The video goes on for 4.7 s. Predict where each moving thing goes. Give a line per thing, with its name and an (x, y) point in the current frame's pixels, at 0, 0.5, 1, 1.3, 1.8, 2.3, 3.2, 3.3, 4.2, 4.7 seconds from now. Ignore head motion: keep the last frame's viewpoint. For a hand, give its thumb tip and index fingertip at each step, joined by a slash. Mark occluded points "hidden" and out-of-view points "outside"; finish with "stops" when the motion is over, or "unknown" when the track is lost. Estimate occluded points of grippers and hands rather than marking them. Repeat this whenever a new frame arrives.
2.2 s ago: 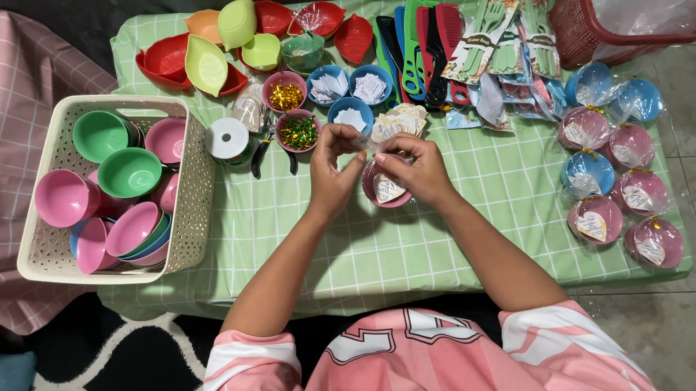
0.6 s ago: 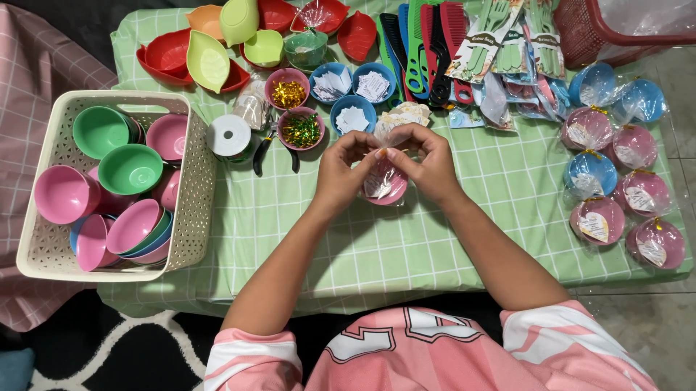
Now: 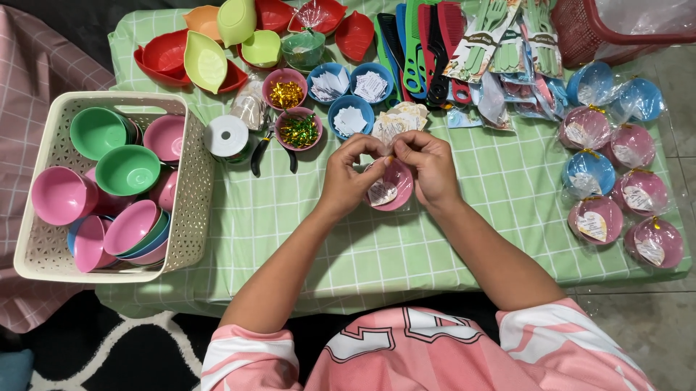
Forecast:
pink bowl wrapped in clear plastic with gold tie: (389, 186) (398, 187) (386, 184) (388, 179) (401, 180) (626, 210) (596, 91) (589, 95) stops
left hand: (391, 159)/(386, 156) (394, 164)/(392, 155) (381, 154)/(379, 155) (375, 146)/(372, 144) (372, 152)/(366, 160) (413, 190)/(408, 180) (406, 194)/(405, 185) (406, 195)/(405, 186) (396, 175)/(394, 153) (373, 152)/(371, 145)
right hand: (391, 139)/(390, 145) (396, 135)/(394, 141) (388, 140)/(383, 140) (379, 150)/(379, 136) (382, 212)/(402, 156) (577, 210)/(622, 192) (594, 82)/(613, 71) (621, 54)/(635, 53) unknown

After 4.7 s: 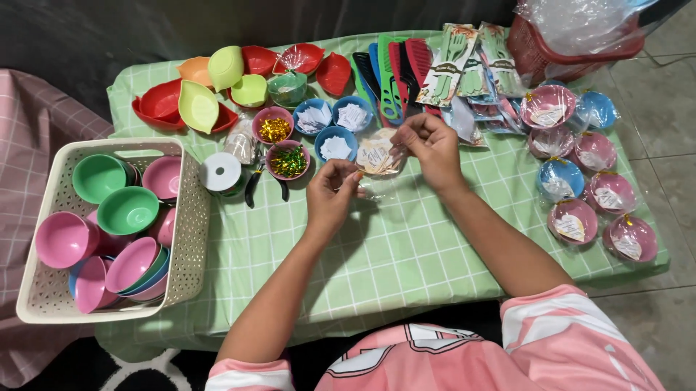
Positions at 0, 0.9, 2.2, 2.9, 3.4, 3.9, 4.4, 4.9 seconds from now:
pink plastic bowl: (63, 239) (63, 239) (63, 239) (80, 189) (351, 146) (362, 156) (364, 163) (366, 163)
clear plastic bag: (378, 174) (382, 206) (378, 215) (377, 217) (372, 228) (397, 215) (395, 218) (385, 217)
left hand: (360, 173)/(357, 167) (357, 169)/(350, 157) (240, 180)/(238, 171) (42, 199)/(47, 175) (331, 146)/(334, 125) (354, 167)/(343, 138) (356, 170)/(351, 145) (360, 176)/(351, 147)
right hand: (399, 126)/(401, 127) (377, 165)/(372, 150) (386, 160)/(392, 171) (383, 165)/(382, 175) (368, 187)/(369, 193) (376, 167)/(375, 166) (379, 168)/(373, 135) (383, 157)/(376, 136)

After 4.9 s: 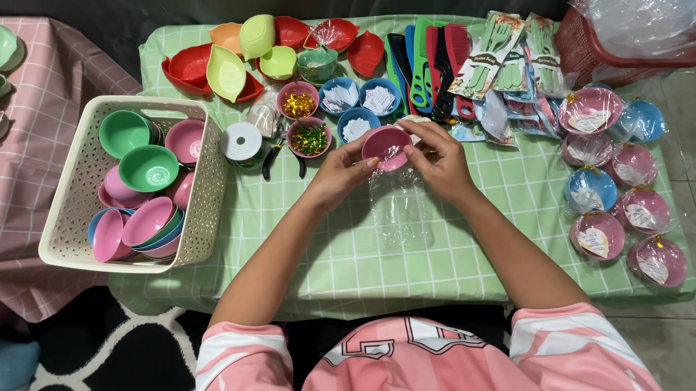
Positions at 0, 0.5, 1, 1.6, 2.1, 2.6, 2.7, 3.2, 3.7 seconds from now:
pink plastic bowl: (387, 149) (399, 156) (391, 167) (392, 166) (365, 151) (371, 152) (374, 153) (385, 159) (383, 166)
clear plastic bag: (399, 206) (395, 203) (382, 208) (385, 209) (364, 195) (373, 196) (376, 197) (388, 205) (382, 203)
heart-shaped paper tag: hidden hidden hidden hidden hidden (418, 123) (421, 121) (406, 129) (405, 137)
left hand: (379, 162)/(373, 131) (388, 173)/(367, 128) (388, 170)/(382, 133) (385, 165)/(388, 138) (354, 137)/(360, 126) (364, 147)/(365, 131) (368, 149)/(369, 132) (364, 145)/(376, 138) (360, 146)/(374, 139)
right hand: (405, 144)/(401, 122) (413, 142)/(418, 144) (395, 150)/(396, 140) (407, 138)/(404, 126) (395, 141)/(401, 126) (420, 121)/(425, 122) (434, 116)/(432, 111) (417, 130)/(428, 129) (413, 138)/(422, 133)

